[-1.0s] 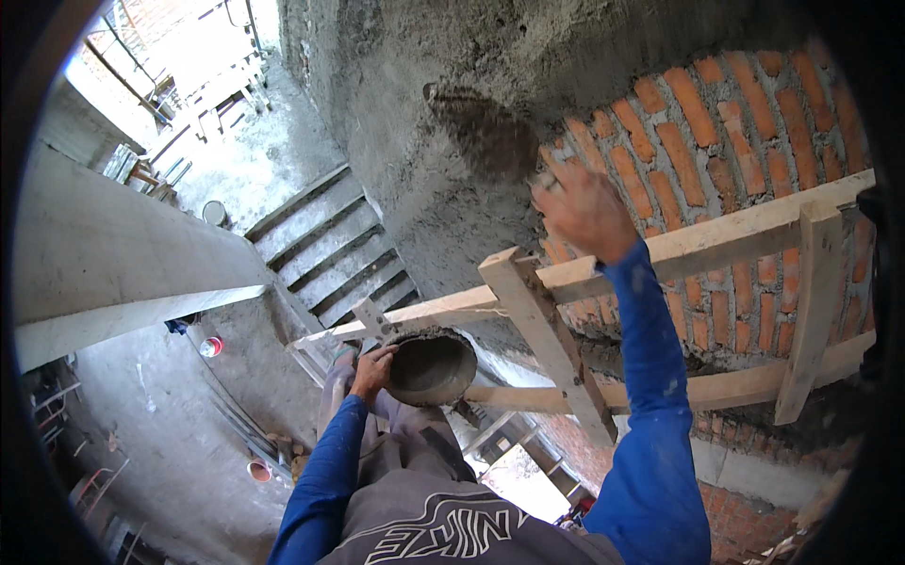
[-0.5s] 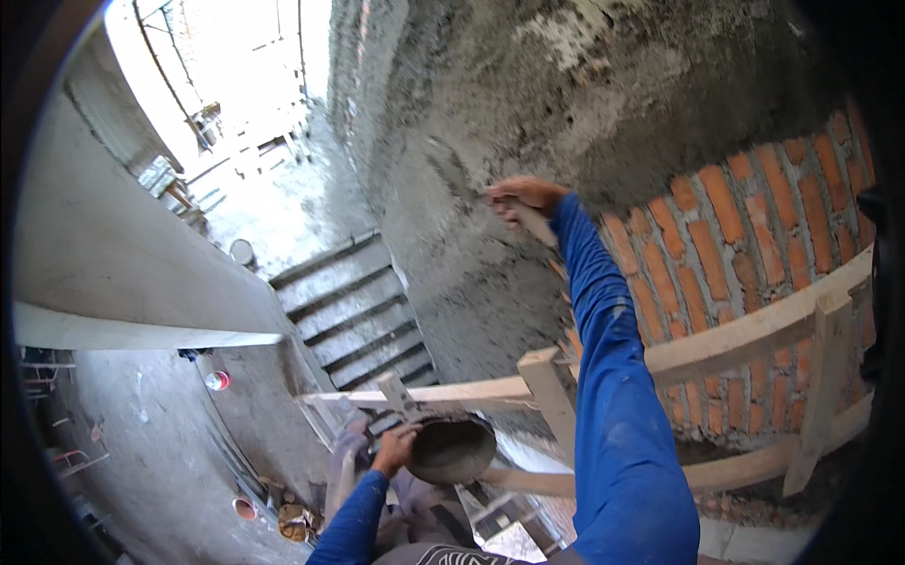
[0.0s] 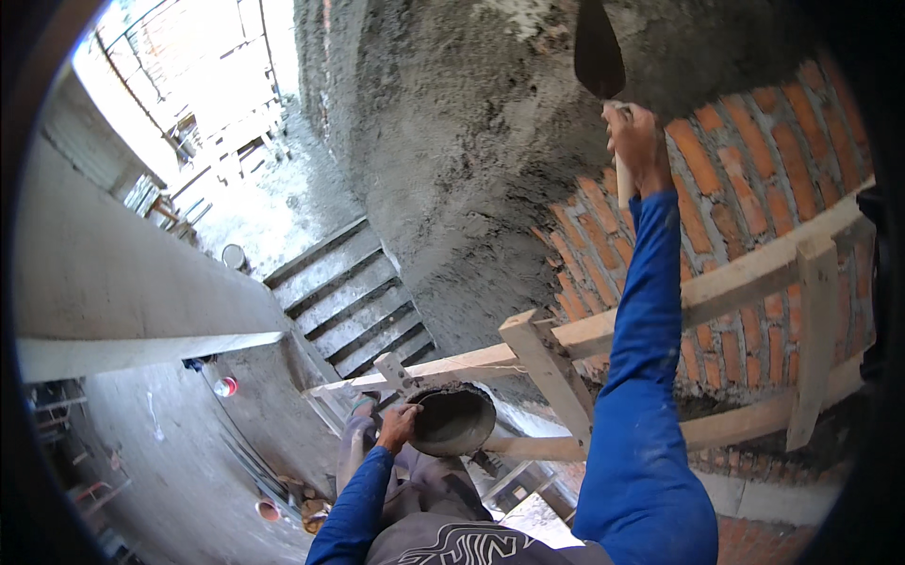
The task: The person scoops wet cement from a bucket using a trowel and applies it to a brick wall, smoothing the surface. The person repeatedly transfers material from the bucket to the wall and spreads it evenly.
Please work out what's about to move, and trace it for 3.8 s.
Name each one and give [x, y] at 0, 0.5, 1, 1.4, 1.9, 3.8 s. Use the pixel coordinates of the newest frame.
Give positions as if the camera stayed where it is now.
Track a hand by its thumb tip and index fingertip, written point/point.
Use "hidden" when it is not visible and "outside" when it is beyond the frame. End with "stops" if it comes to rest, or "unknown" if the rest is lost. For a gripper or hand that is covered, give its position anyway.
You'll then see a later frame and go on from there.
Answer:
metal trowel with wooden handle: [602, 73] [532, 437] [453, 419] [447, 425] [467, 434] [490, 430]
right hand: [605, 110]/[608, 122] [555, 473]/[559, 468] [463, 432]/[466, 430] [449, 436]/[455, 431] [491, 463]/[498, 460] [507, 450]/[512, 450]

